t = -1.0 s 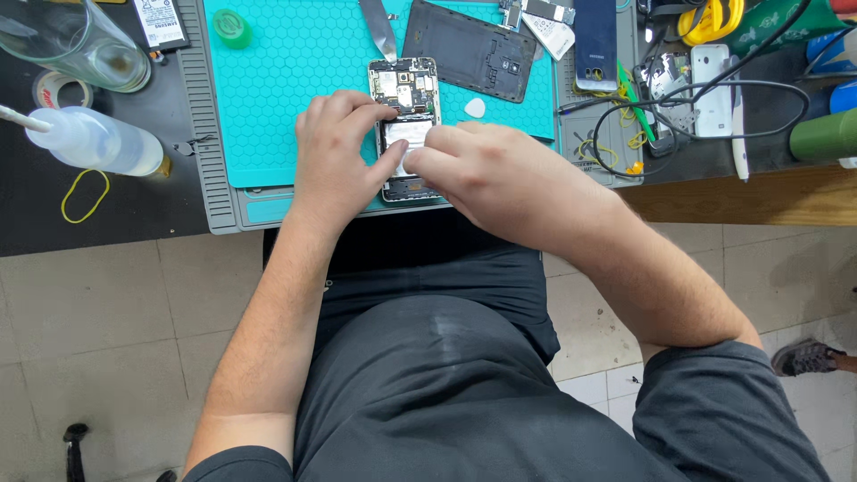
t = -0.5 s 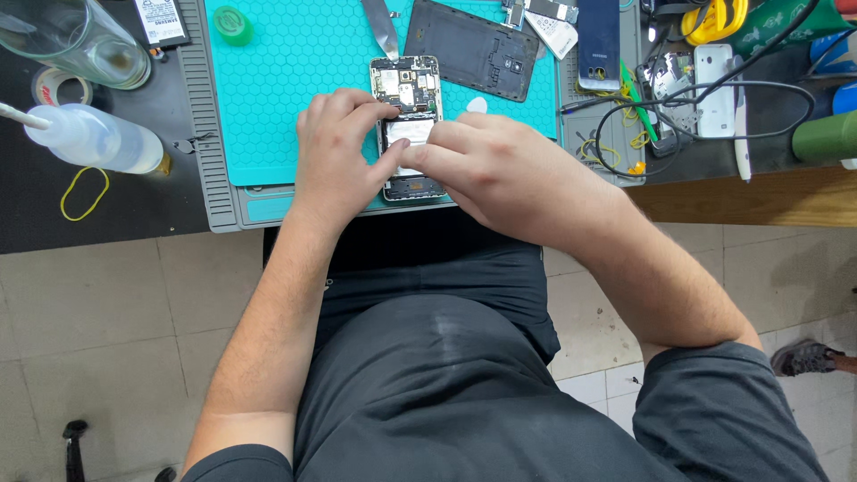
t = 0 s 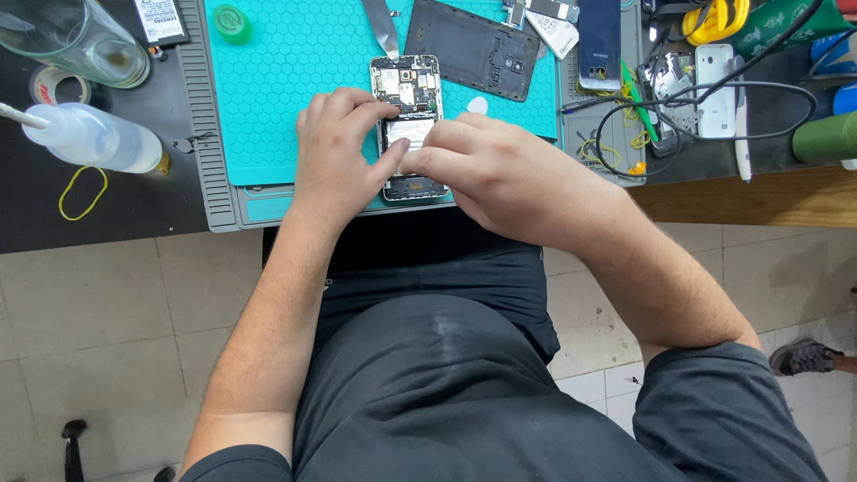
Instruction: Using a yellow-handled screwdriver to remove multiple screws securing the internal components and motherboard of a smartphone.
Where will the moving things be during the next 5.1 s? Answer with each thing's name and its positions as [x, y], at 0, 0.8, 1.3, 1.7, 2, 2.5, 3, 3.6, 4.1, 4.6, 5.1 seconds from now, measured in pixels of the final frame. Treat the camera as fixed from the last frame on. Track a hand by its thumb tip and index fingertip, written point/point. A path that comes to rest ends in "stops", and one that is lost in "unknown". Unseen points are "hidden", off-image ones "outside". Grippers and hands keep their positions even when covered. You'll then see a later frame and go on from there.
yellow-handled screwdriver: hidden [464, 130] [493, 144] [513, 144] [507, 151] [496, 151] [496, 159] hidden hidden hidden hidden
left hand: [405, 142]/[396, 114] [415, 158]/[409, 163] [318, 9]/[322, 4] [334, 37]/[337, 17] [416, 133]/[410, 111] stops
right hand: [459, 170]/[409, 171] [470, 125]/[457, 102] [492, 144]/[494, 121] [506, 142]/[528, 110] [497, 139]/[509, 119] [491, 137]/[495, 125] [480, 157]/[472, 147] [455, 156]/[451, 152] [460, 156]/[437, 135] [446, 160]/[475, 151] [454, 151]/[444, 142]

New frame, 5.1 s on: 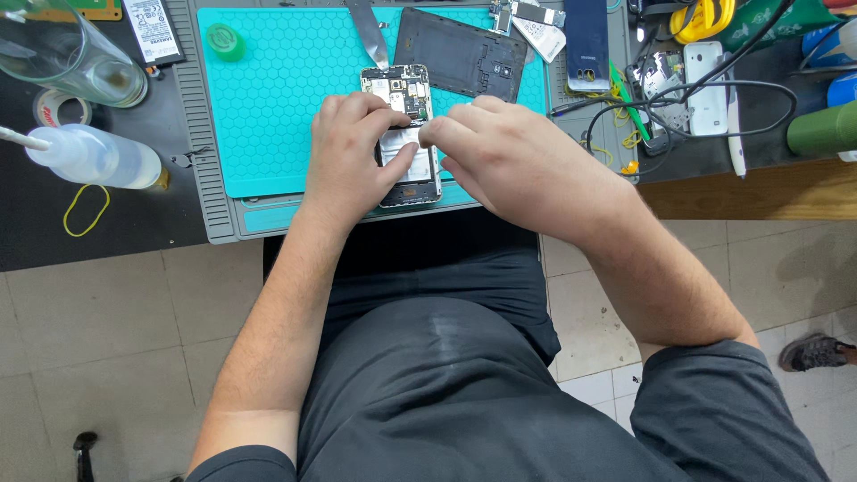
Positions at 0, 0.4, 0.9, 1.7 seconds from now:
right hand: [445, 158]/[435, 150] [449, 158]/[432, 148] [441, 166]/[452, 145] [460, 153]/[441, 147]

